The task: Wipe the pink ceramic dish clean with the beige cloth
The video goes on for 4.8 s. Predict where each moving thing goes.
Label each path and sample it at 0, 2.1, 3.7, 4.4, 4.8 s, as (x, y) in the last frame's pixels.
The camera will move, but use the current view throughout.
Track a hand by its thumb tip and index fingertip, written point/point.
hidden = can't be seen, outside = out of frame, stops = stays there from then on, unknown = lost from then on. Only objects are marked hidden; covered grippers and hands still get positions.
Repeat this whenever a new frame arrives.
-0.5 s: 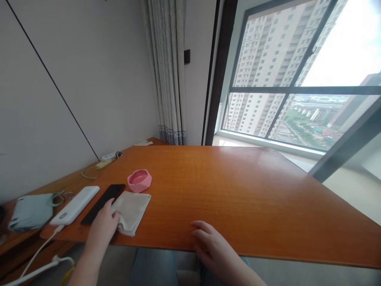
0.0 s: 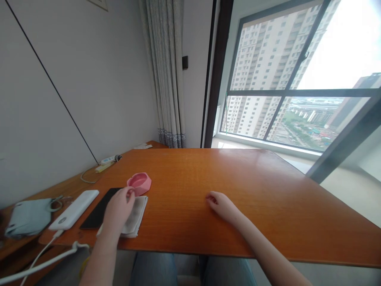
pink ceramic dish: (140, 184) (147, 181) (197, 194) stops
beige cloth: (132, 216) (132, 216) (132, 215) (207, 187) (225, 167)
left hand: (134, 193)/(135, 190) (143, 178)/(140, 182) (133, 203)/(133, 203) (203, 176)/(201, 168) (190, 176)/(188, 175)
right hand: (209, 200)/(206, 201) (203, 189)/(199, 190) (204, 183)/(205, 189) unknown

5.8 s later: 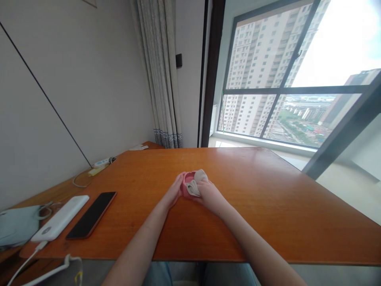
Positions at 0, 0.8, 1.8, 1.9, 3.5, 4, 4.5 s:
pink ceramic dish: (189, 184) (184, 177) (186, 174) (185, 174) (184, 175) (186, 176) (188, 174)
left hand: (185, 175)/(190, 174) (181, 175)/(186, 175) (187, 177)/(184, 169) (186, 177)/(183, 169) (182, 176)/(184, 172) stops
right hand: (193, 198)/(193, 192) (185, 189)/(190, 186) (185, 187)/(189, 185) (186, 187)/(188, 185) (185, 190)/(185, 187) (188, 189)/(186, 186) (187, 188)/(189, 186)

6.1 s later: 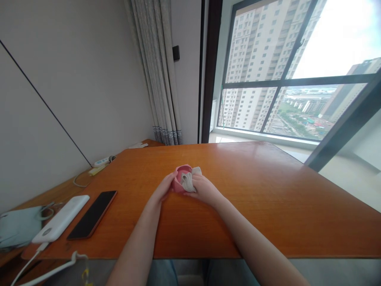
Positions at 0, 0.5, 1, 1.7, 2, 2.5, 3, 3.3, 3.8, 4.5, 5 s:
pink ceramic dish: (183, 178) (188, 171) (186, 177) (186, 174) (189, 177) (184, 172) (182, 168) (189, 180) (188, 181) (184, 172) (191, 183)
beige cloth: (190, 180) (195, 176) (194, 177) (193, 173) (208, 163) (195, 166) (193, 168) stops
left hand: (178, 171)/(184, 172) (185, 173)/(181, 166) (180, 171)/(186, 171) (183, 171)/(185, 170) (183, 172)/(186, 172) (181, 171)/(182, 170) (185, 174)/(180, 164) (178, 169)/(190, 167) (181, 172)/(187, 169) (177, 170)/(184, 162) (183, 173)/(190, 169)
right hand: (185, 194)/(186, 186) (185, 185)/(189, 182) (186, 190)/(188, 184) (192, 182)/(188, 181) (205, 172)/(202, 165) (194, 177)/(192, 163) (194, 178)/(192, 166) (199, 176)/(194, 170) (198, 174)/(193, 168) (197, 176)/(197, 161) (200, 173)/(195, 166)

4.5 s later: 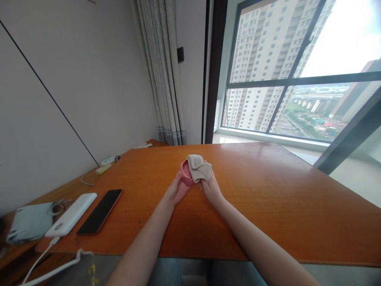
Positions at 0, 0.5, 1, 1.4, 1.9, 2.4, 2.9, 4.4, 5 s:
pink ceramic dish: (188, 172) (194, 183) (183, 171) (194, 182) (187, 175) (183, 169) (192, 180) (183, 170) (201, 177)
beige cloth: (199, 168) (199, 170) (193, 169) (200, 168) (196, 168) (193, 169) (196, 169) (200, 171) (208, 163)
left hand: (182, 170)/(188, 162) (188, 173)/(193, 170) (182, 170)/(183, 162) (185, 171)/(193, 168) (185, 172)/(187, 166) (186, 172)/(182, 161) (190, 174)/(191, 167) (184, 172)/(176, 166) (195, 180)/(197, 175)
right hand: (201, 176)/(201, 162) (204, 174)/(199, 166) (196, 181)/(191, 169) (206, 172)/(201, 164) (201, 176)/(196, 165) (199, 182)/(192, 171) (203, 176)/(197, 165) (199, 175)/(197, 169) (211, 166)/(206, 162)

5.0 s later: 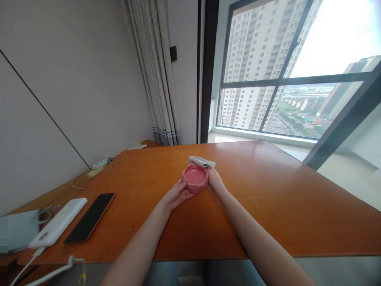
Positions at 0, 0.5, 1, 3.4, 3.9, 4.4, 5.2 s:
pink ceramic dish: (195, 178) (183, 172) (194, 180) (180, 177) (192, 172) (188, 183) (184, 176)
beige cloth: (202, 163) (198, 167) (201, 163) hidden (207, 166) (198, 167) (195, 187)
left hand: (189, 180)/(192, 176) (186, 177)/(179, 169) (179, 171)/(190, 171) (173, 173)/(175, 170) (184, 175)/(183, 174) (182, 175)/(185, 171) (177, 173)/(177, 171)
right hand: (205, 166)/(201, 162) (196, 173)/(194, 169) (203, 167)/(199, 165) unknown

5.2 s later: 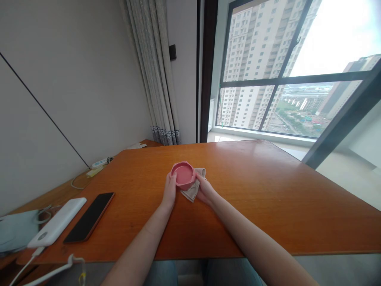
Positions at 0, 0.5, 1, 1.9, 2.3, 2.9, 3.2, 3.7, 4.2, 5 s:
pink ceramic dish: (183, 175) (194, 182) (184, 176) (185, 179) (190, 178) (182, 175) (176, 172) (187, 179) (205, 171) (245, 170)
beige cloth: (194, 186) (205, 188) (196, 187) (198, 187) (203, 183) (196, 185) (198, 184) (197, 202) stops
left hand: (176, 173)/(176, 170) (179, 172)/(190, 176) (175, 171)/(180, 171) (175, 172)/(183, 172) (185, 176)/(185, 168) (171, 170)/(176, 168) (165, 169)/(170, 166) (178, 172)/(183, 170) (184, 174)/(187, 179) (190, 185)/(190, 187)
right hand: (193, 171)/(188, 172) (196, 172)/(194, 176) (195, 174)/(191, 174) (196, 173)/(191, 173) (197, 171)/(194, 171) (195, 175)/(191, 173) (199, 176)/(197, 174) (199, 171)/(198, 170) (212, 168)/(210, 171) (254, 166)/(249, 171)

